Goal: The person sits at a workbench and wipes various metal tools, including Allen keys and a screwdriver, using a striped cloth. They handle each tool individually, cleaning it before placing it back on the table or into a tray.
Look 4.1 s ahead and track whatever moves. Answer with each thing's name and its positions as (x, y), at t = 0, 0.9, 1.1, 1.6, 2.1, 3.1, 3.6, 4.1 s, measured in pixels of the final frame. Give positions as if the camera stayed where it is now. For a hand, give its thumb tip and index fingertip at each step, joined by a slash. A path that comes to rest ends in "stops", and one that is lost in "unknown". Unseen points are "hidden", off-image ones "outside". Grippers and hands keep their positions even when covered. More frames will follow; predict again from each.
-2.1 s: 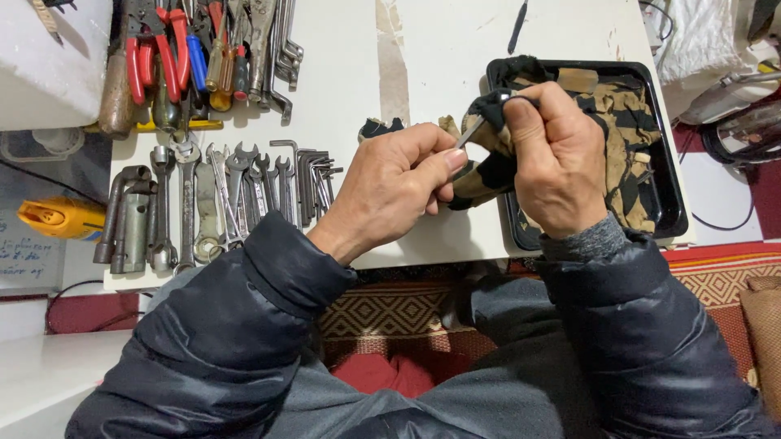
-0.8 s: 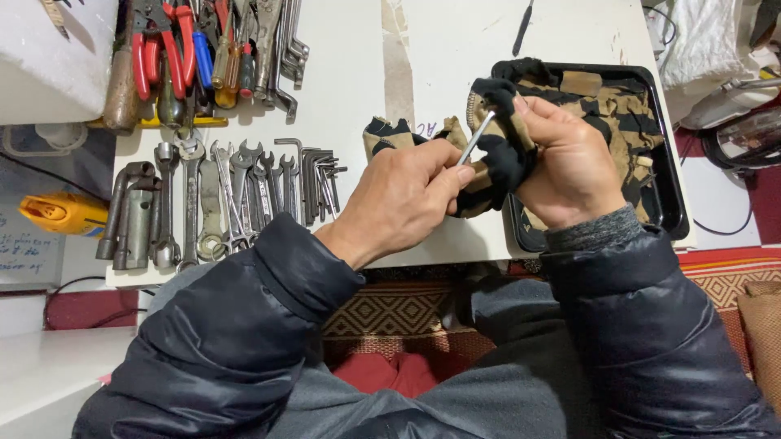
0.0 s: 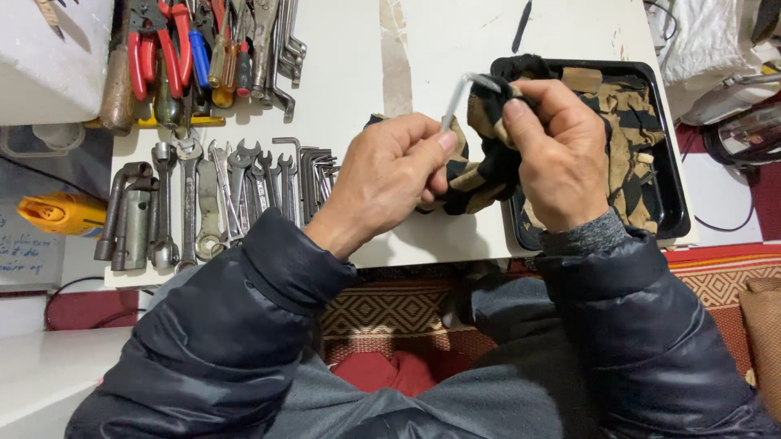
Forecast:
black and tan striped cloth: (481, 161) (486, 156) (477, 152) (485, 166) (455, 172) (487, 143) (487, 156) (478, 172)
large silver Allen key: (454, 105) (453, 106) (464, 119) (471, 129) (424, 112) (455, 136) (481, 146) (477, 151)
left hand: (448, 141)/(458, 159) (448, 144)/(458, 154) (453, 156)/(464, 164) (452, 160)/(463, 162) (420, 106)/(428, 106) (457, 149)/(470, 160) (464, 164)/(484, 177) (457, 163)/(460, 198)
right hand: (509, 108)/(500, 93) (521, 99)/(509, 86) (508, 103)/(491, 87) (518, 111)/(502, 108) (492, 138)/(480, 132) (518, 107)/(512, 82) (505, 111)/(515, 95) (501, 107)/(505, 117)

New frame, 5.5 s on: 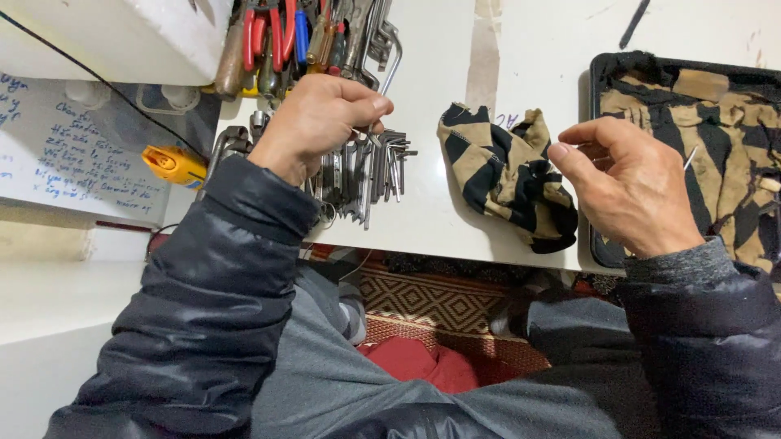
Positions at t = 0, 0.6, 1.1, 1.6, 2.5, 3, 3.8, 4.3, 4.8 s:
black and tan striped cloth: (503, 173) (504, 169) (504, 157) (520, 174) (520, 174) (520, 174) (526, 183) (541, 159) (517, 142)
large silver Allen key: (390, 73) (373, 147) (375, 151) (373, 159) (381, 161) stops
long thin metal rod: (691, 159) (691, 159) (691, 159) (707, 220) (715, 188) (589, 138) (539, 90) (544, 88) (551, 88)
left hand: (380, 106)/(388, 109) (363, 159)/(345, 158) (371, 160)/(352, 164) (367, 157)/(350, 164) (421, 145)/(399, 152) (537, 188)/(540, 181) (511, 165)/(509, 162) (507, 165)/(512, 160) (498, 169)/(510, 164)
right hand: (561, 150)/(566, 144) (537, 178)/(542, 166) (523, 195)/(532, 190) (716, 189)/(711, 188) (694, 197)/(690, 201) (563, 145)/(561, 150) (548, 194)/(551, 181) (565, 131)/(564, 124) (518, 142)/(531, 128)

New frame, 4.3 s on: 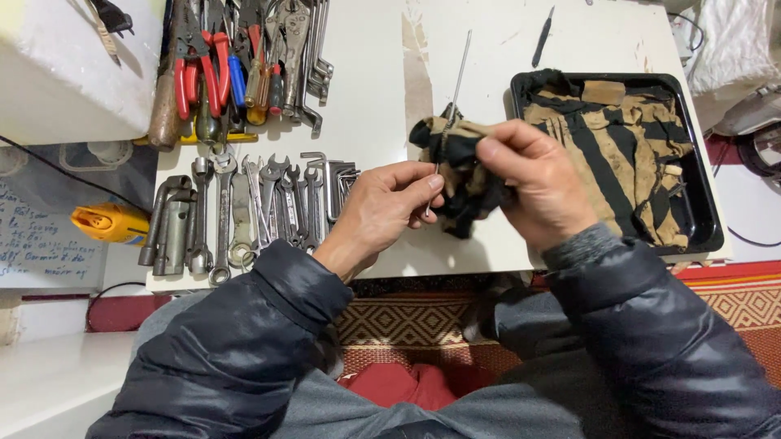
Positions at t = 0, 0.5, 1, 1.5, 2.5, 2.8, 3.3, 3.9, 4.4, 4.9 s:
black and tan striped cloth: (464, 171) (441, 158) (475, 140) (493, 134) (521, 125) (451, 176) (510, 119) (448, 172) (425, 180) (417, 183)
long thin metal rod: (453, 110) (458, 109) (469, 149) (475, 153) (467, 128) (480, 108) (460, 129) (441, 101) (395, 131) (338, 135)
left hand: (436, 179)/(442, 173) (430, 184)/(440, 177) (444, 200)/(453, 200) (439, 205)/(441, 206) (436, 200)/(439, 203) (428, 202)/(433, 201) (435, 201)/(432, 205) (409, 161)/(416, 159) (405, 153)/(415, 135) (362, 129)/(367, 128)
right hand: (480, 144)/(479, 137) (442, 158)/(451, 144) (503, 96)/(520, 82) (539, 89)/(546, 80) (559, 88)/(542, 82) (457, 157)/(463, 139) (558, 73)/(554, 69) (456, 163)/(465, 138) (433, 190)/(436, 166) (431, 201)/(430, 176)

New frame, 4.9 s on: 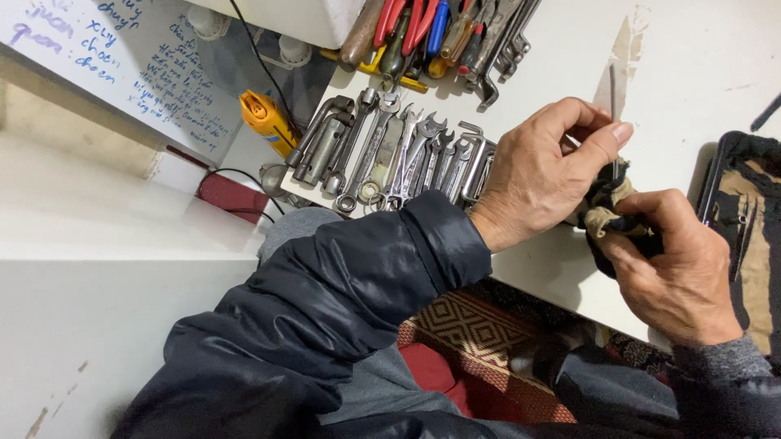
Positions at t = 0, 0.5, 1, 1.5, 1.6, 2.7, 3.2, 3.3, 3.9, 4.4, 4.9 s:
black and tan striped cloth: (610, 213) (615, 227) (610, 222) (611, 237) (614, 238) (619, 243) (752, 328) stops
long thin metal rod: (614, 134) (621, 105) (618, 93) (478, 29) (436, 59) (384, 89) hidden hidden hidden hidden hidden
dark curved metal tweezers: (744, 232) (744, 232) (744, 232) (744, 232) (744, 232) (744, 232) (744, 232) (744, 232) (744, 232) (769, 272) (643, 170)
left hand: (621, 137)/(610, 138) (620, 148)/(628, 135) (622, 139)/(616, 127) (473, 70)/(470, 64) (427, 97)/(422, 95) (374, 124)/(358, 99) (448, 102)/(434, 103) (448, 99)/(435, 98) (469, 105)/(457, 99) (499, 119)/(485, 106) (648, 213)/(651, 209)
right hand: (609, 239)/(624, 213) (620, 238)/(637, 202) (607, 233)/(620, 211) (597, 240)/(611, 216) (596, 239)/(608, 215) (602, 230)/(610, 207) (750, 235)/(740, 245) outside/(776, 251) outside outside (691, 253)/(689, 246)

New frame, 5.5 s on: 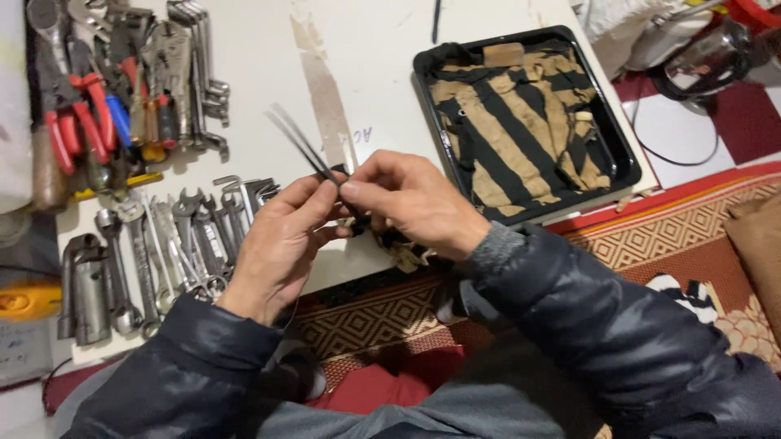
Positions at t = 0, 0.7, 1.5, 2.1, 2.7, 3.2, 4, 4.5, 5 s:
black and tan striped cloth: (390, 238) (382, 222) (355, 135) (351, 152) (358, 136) (334, 190) (338, 177) (325, 174) (347, 133)
dark curved metal tweezers: (312, 156) (343, 165) (367, 153) (368, 159) (381, 145) (368, 162) (366, 147) (365, 138) (377, 155)
left hand: (330, 182)/(343, 175) (323, 179)/(336, 173) (328, 192)/(348, 178) (338, 187)/(347, 177) (348, 207)/(365, 198) (339, 214)/(352, 215) (334, 204)/(347, 202) (336, 196)/(356, 196) (341, 204)/(366, 201)
right hand: (350, 192)/(353, 189) (396, 206)/(367, 188) (384, 104)/(377, 84) (370, 137)/(359, 99) (388, 120)/(401, 90) (384, 171)/(342, 151) (379, 160)/(338, 128) (353, 187)/(348, 157) (384, 98)/(394, 66)

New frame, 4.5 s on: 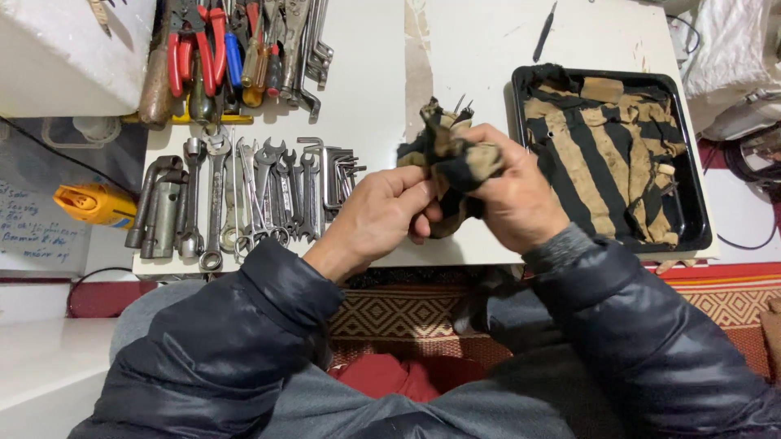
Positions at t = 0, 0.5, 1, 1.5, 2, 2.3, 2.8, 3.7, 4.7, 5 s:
black and tan striped cloth: (449, 161) (476, 128) (452, 162) (487, 130) (483, 148) (456, 216) (470, 123) (440, 202) (460, 140) (481, 128)
dark curved metal tweezers: (449, 137) (457, 156) (453, 138) (443, 144) (422, 134) (423, 123) (406, 98) (403, 106) (444, 152) (455, 164)
left hand: (427, 185)/(441, 190) (432, 193)/(451, 197) (430, 186)/(441, 204) (427, 183)/(448, 184) (409, 169)/(429, 169) (410, 166)/(429, 162) (399, 147)/(422, 137) (405, 149)/(416, 134) (429, 185)/(445, 174) (444, 195)/(450, 187)
right hand: (449, 180)/(454, 150) (505, 103)/(526, 75) (458, 165)/(466, 147) (502, 128)/(511, 105) (494, 150)/(499, 124) (479, 253)/(446, 223) (482, 152)/(459, 125) (470, 214)/(445, 183) (457, 154)/(472, 119) (494, 118)/(489, 94)

